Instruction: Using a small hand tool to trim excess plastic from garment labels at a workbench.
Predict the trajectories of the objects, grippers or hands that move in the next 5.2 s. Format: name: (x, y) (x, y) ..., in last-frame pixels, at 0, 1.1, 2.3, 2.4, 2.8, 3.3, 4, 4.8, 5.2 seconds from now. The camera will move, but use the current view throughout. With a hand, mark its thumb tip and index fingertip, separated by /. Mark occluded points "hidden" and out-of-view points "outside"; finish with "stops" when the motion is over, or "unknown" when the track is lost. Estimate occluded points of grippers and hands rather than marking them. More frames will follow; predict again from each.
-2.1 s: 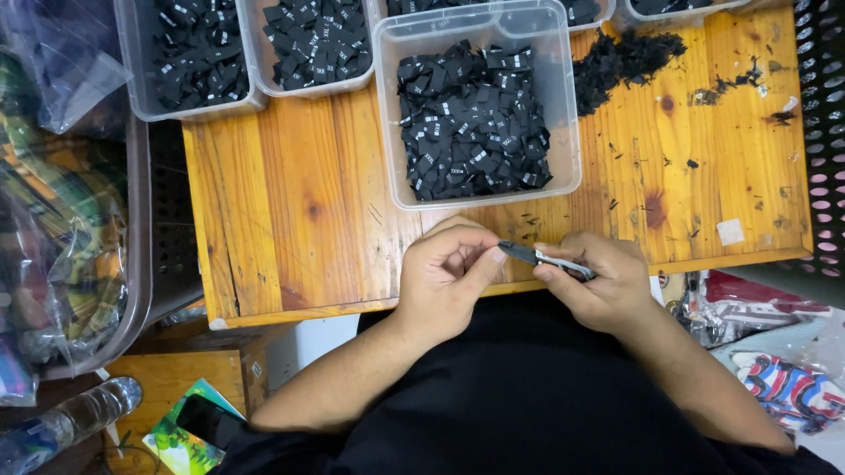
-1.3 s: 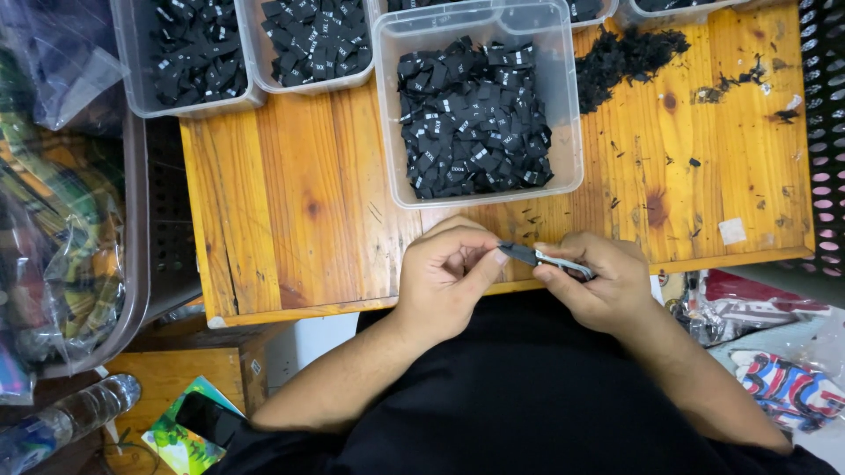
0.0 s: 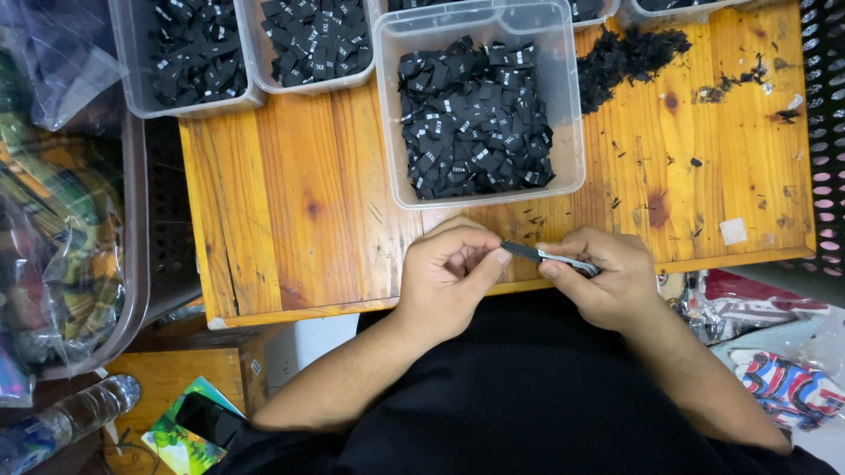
metal thread snips: (547, 256) (545, 250) (547, 246) (547, 247) (546, 246) (545, 247) (552, 241) (529, 247) (541, 249)
small black garment label: (503, 244) (496, 236) (502, 231) (502, 231) (501, 233) (499, 235) (503, 231) (473, 257) (481, 259)
left hand: (506, 250)/(504, 249) (495, 244)/(492, 236) (497, 238)/(504, 224) (494, 237)/(501, 223) (499, 240)/(504, 229) (498, 241)/(504, 230) (494, 236)/(502, 220) (470, 266)/(456, 235) (476, 266)/(460, 256)
right hand: (543, 258)/(542, 249) (546, 251)/(541, 244) (547, 251)/(546, 239) (548, 250)/(547, 238) (546, 250)/(546, 240) (546, 250)/(543, 240) (555, 240)/(552, 232) (521, 260)/(535, 242) (529, 261)/(538, 237)

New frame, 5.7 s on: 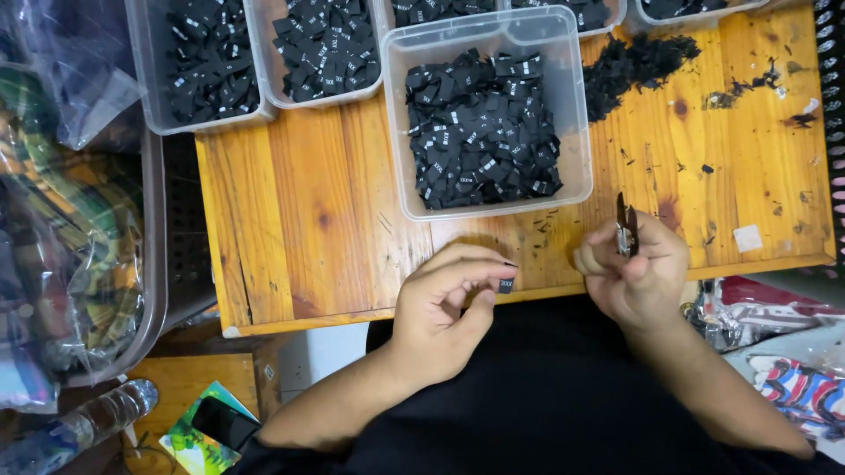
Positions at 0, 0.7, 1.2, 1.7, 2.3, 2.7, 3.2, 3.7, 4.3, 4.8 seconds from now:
metal thread snips: (626, 232) (597, 252) (594, 254) (589, 255) (587, 254) (603, 237) (584, 248) (577, 257) (575, 250) (564, 247)
small black garment label: hidden hidden hidden hidden hidden hidden (531, 272) (534, 271) (531, 254) (516, 245)
left hand: (496, 285)/(516, 269) (483, 280)/(484, 274) outside (448, 46)/(454, 43) (457, 83)/(489, 43) (499, 166)/(495, 168) (522, 285)/(507, 292) (530, 281)/(527, 272) (528, 265)/(537, 245) (510, 250)/(514, 241)
right hand: (635, 260)/(593, 234) (576, 267)/(581, 269) (575, 267)/(582, 269) (571, 266)/(572, 269) (569, 264)/(571, 270) (583, 254)/(579, 251) (558, 271)/(545, 264) (541, 272)/(545, 271) (542, 254)/(544, 254) (570, 253)/(542, 252)

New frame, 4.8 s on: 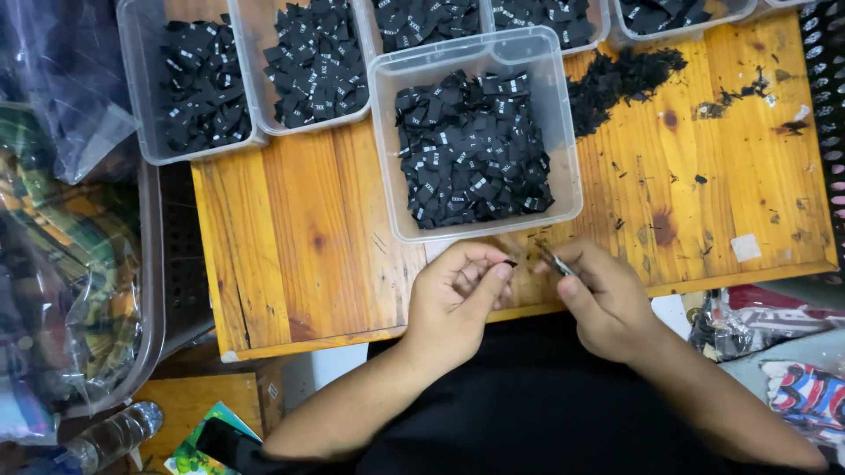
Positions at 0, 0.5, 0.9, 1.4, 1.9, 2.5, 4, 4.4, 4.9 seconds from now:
metal thread snips: (558, 264) (553, 278) (550, 280) (549, 282) (549, 284) (549, 284) (549, 287) (562, 269) (588, 278)
small black garment label: (510, 263) (511, 265) (509, 265) (511, 271) (512, 274) (512, 276) (514, 279) (512, 273) (538, 270)
left hand: (504, 268)/(508, 259) (505, 269)/(514, 259) (506, 271)/(512, 261) (509, 278)/(512, 268) (512, 280)/(513, 273) (510, 278)/(514, 273) (514, 282)/(516, 277) (512, 280)/(516, 255) (524, 294)/(537, 247)
right hand: (564, 270)/(537, 268) (554, 280)/(533, 281) (548, 288)/(536, 283) (545, 290)/(535, 288) (547, 291)/(537, 288) (545, 287)/(533, 285) (543, 288)/(532, 290) (566, 266)/(546, 276) (559, 281)/(552, 269)

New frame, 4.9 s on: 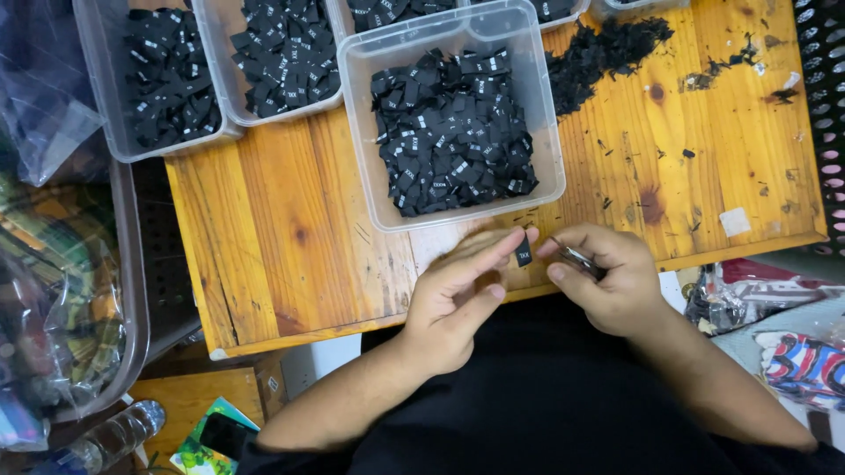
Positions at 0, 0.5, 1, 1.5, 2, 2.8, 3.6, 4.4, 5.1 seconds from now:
metal thread snips: (576, 257) (553, 272) (557, 260) (558, 257) (554, 259) (549, 241) (537, 263) stops
small black garment label: (523, 251) (513, 263) (501, 257) (517, 267) (520, 272) (510, 258) (494, 263) stops
left hand: (509, 276)/(521, 228) (511, 270)/(518, 222) (506, 264)/(502, 232) (513, 275)/(508, 262) (522, 279)/(512, 264) (505, 265)/(498, 245) (488, 267)/(493, 252) (495, 271)/(496, 257) (497, 268)/(495, 254)
right hand: (547, 262)/(540, 249) (526, 277)/(527, 274) (530, 269)/(524, 263) (531, 270)/(525, 260) (530, 268)/(525, 263) (567, 248)/(533, 253) (532, 271)/(518, 250) stops

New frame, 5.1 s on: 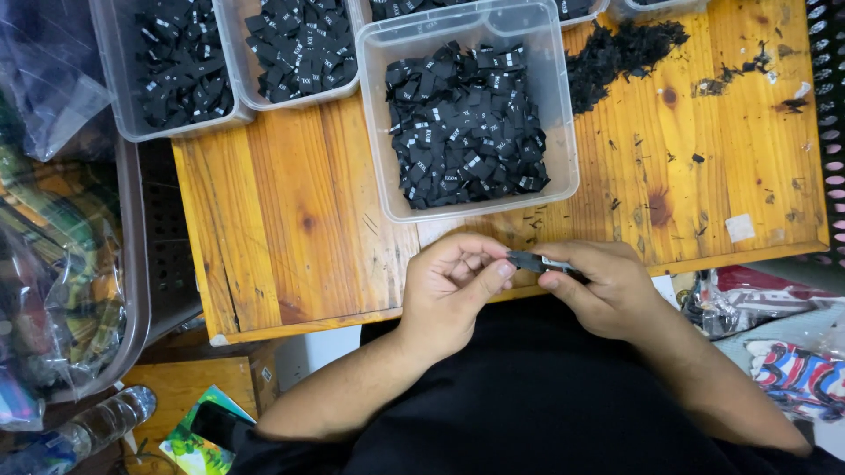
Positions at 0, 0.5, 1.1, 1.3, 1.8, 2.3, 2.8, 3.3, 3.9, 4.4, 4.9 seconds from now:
small black garment label: (511, 260) (509, 260) (510, 263) (510, 264) (510, 261) (506, 251) (499, 253) stops
left hand: (508, 263)/(506, 249) (509, 265)/(514, 257) (511, 268)/(513, 268) (511, 265)/(516, 267) (509, 263)/(515, 266) (498, 259)/(503, 245) (497, 257)/(502, 245) (494, 257)/(499, 247) stops
right hand: (541, 272)/(528, 252) (537, 274)/(523, 252) (541, 278)/(528, 258) (539, 277)/(526, 257) (542, 275)/(526, 256) (556, 259)/(539, 247) (547, 265)/(529, 259) (540, 270)/(524, 264) (540, 271)/(528, 268) (540, 265)/(525, 265) (542, 257)/(528, 265)

